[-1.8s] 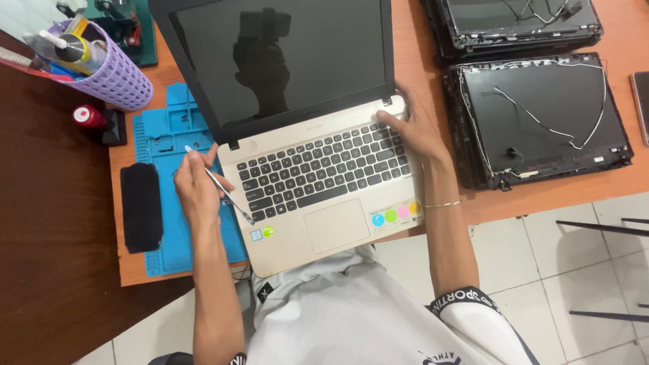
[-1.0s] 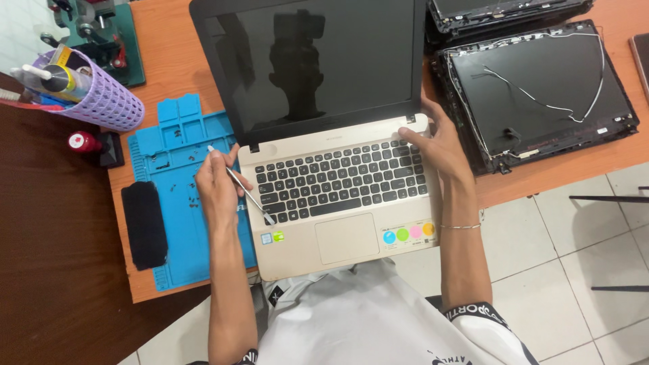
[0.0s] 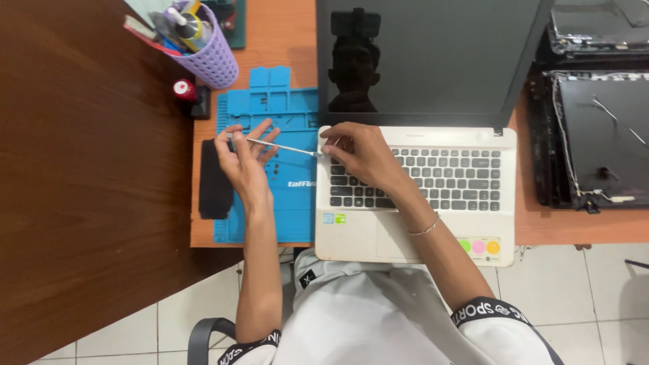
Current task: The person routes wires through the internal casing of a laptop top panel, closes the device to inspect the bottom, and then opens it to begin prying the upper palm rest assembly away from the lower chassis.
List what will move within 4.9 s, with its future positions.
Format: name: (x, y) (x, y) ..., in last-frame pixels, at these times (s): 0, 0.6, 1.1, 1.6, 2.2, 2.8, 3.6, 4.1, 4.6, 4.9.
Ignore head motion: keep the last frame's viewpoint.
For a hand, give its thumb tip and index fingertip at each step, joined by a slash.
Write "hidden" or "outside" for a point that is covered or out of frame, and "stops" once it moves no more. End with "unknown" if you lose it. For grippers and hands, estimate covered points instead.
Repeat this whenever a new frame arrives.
silver metal pry tool: (276, 145) (257, 121) (266, 104) (277, 107) (279, 106) (279, 109) (280, 113) stops
left hand: (235, 132)/(242, 128) (208, 121)/(216, 120) (224, 102)/(229, 103) (246, 103)/(248, 105) (241, 105)/(246, 100) (243, 110)/(249, 108) (250, 108)/(252, 108) (251, 112)/(254, 112) stops
right hand: (323, 150)/(323, 136) (298, 121)/(294, 110) (306, 118)/(302, 102) (303, 122)/(302, 102) (306, 127)/(309, 116) (302, 125)/(308, 115) (304, 127)/(303, 108) stops

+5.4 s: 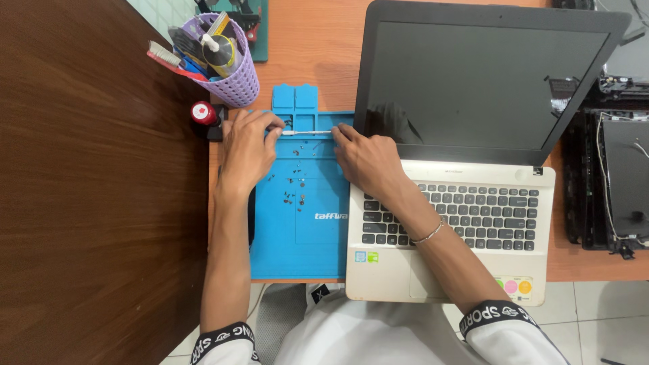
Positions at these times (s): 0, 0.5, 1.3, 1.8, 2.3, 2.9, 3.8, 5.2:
silver metal pry tool: (311, 132) (323, 128) (341, 136) stops
gold keyboard palm rest panel: (449, 227) (449, 227) (432, 240) (431, 233) stops
left hand: (278, 131)/(280, 128) (290, 122)/(283, 131) (357, 197)/(350, 175) (350, 202)/(347, 184) (349, 200)/(347, 181) (346, 199)/(338, 184) (351, 202)/(341, 188) (356, 214)/(349, 187)
right hand: (339, 151)/(337, 129) (351, 141)/(349, 133) (513, 210)/(538, 191) (524, 242)/(550, 211) (522, 245)/(549, 213) (526, 250)/(551, 214) (525, 250)/(551, 216) (535, 226)/(541, 213)

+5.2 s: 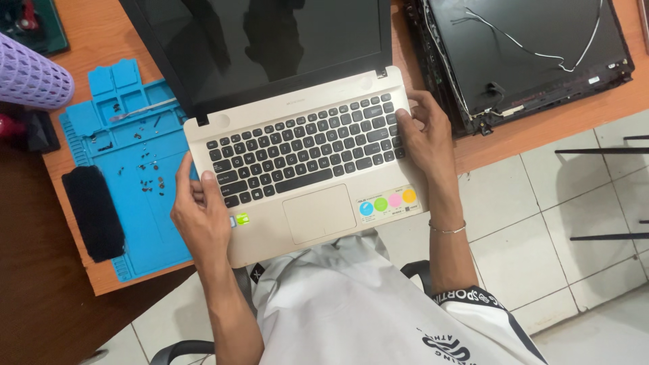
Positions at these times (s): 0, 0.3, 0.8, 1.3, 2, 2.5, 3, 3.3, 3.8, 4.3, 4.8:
gold keyboard palm rest panel: (305, 162) (301, 162) (306, 159) (311, 152) (308, 151) (309, 150) (318, 137) (318, 132) (316, 138) stops
open laptop with black screen: (287, 73) (286, 74) (280, 79) (277, 79) (277, 74) (281, 71) (298, 56) (299, 51) (292, 60) (285, 66) (286, 67)
left hand: (208, 173)/(192, 151) (208, 174)/(188, 148) (214, 189)/(212, 186) (215, 183)/(217, 186) (274, 232)/(237, 192) (287, 243)/(252, 205) (300, 231)/(289, 192) (326, 196)/(342, 179) (276, 244)/(263, 197) (256, 240)/(228, 214) (240, 242)/(224, 224)
right hand: (400, 110)/(404, 95) (400, 110)/(405, 92) (340, 167)/(341, 126) (305, 246)/(278, 199) (300, 244)/(279, 199) (301, 240)/(291, 193) (417, 199)/(452, 146) (403, 202)/(444, 143) (366, 212)/(380, 159) (327, 227)/(321, 176) (323, 228)/(317, 179)

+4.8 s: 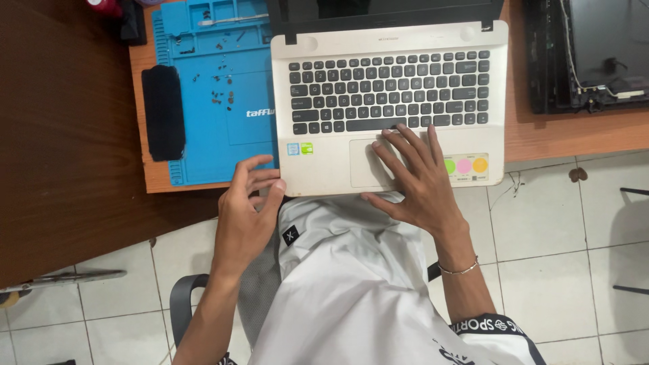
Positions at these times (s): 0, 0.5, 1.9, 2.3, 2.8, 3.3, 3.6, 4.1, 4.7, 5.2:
gold keyboard palm rest panel: (389, 105) (395, 104) (397, 100) (393, 101) (392, 99) (397, 100) (398, 102) (413, 105) (396, 118) (383, 129)
open laptop with black screen: (387, 14) (396, 10) (408, 5) (399, 7) (403, 2) outside outside (431, 6) (413, 18) (398, 31)
left hand: (281, 183)/(268, 160) (311, 208)/(287, 161) (322, 178)/(345, 165) (335, 198)/(346, 189) (328, 197)/(336, 188) (376, 182)/(402, 166) (374, 177)/(402, 163) (382, 181)/(409, 162) (367, 195)/(387, 181) (294, 162)/(273, 137)
right hand: (362, 196)/(375, 145) (356, 193)/(374, 149) (355, 188)/(437, 152) (353, 193)/(419, 137) (400, 181)/(470, 144) (404, 181)/(504, 162) (431, 182)/(540, 182) (439, 184)/(512, 174) (534, 151)/(531, 131) (494, 157)/(499, 136)

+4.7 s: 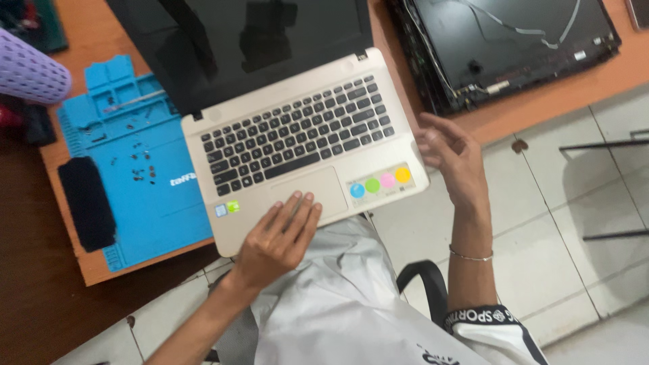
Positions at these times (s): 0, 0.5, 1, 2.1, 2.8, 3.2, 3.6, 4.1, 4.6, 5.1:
gold keyboard palm rest panel: (302, 149) (294, 162) (294, 169) (287, 175) (289, 195) (296, 189) (295, 193) (298, 180) (295, 168) (284, 162)
open laptop with black screen: (274, 69) (276, 84) stops
left hand: (305, 224)/(316, 206) (230, 220)/(202, 205) (217, 220)/(204, 212) (143, 203)/(154, 196) (169, 239)/(167, 191) (191, 234)/(183, 199) (185, 216)/(204, 205) (201, 201)/(211, 195) (197, 191)/(201, 184) (188, 188)/(198, 184)
right hand: (429, 133)/(424, 116) (404, 149)/(403, 130) (404, 154)/(401, 135) (442, 123)/(414, 120) (410, 152)/(422, 72) (394, 150)/(391, 107) (396, 148)/(398, 127) (401, 136)/(400, 116) (394, 126)/(396, 107) (380, 114)/(378, 103)

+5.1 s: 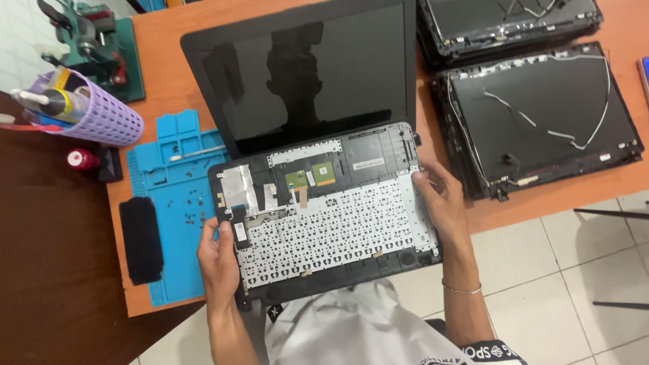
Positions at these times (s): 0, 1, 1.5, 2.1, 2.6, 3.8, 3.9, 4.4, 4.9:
gold keyboard palm rest panel: (323, 213) (323, 210) (333, 213) (320, 203) (315, 201) stops
open laptop with black screen: (316, 126) (316, 126) (316, 126) (316, 126) (316, 126) (291, 118) (290, 117) (291, 115) (294, 122)
left hand: (226, 223)/(234, 220) (216, 218)/(215, 212) (226, 202)/(222, 199) (217, 195)/(213, 191) (209, 186)/(205, 184) (189, 128)/(169, 103) (186, 129)/(166, 106) (183, 137)/(160, 110) (186, 160)/(170, 130)
right hand: (415, 176)/(412, 164) (410, 165)/(419, 147) (405, 137)/(414, 130) (394, 117)/(402, 105) (384, 120)/(391, 108) (373, 78)/(368, 44) (372, 80)/(370, 41) (377, 86)/(374, 72) (388, 101)/(387, 70)

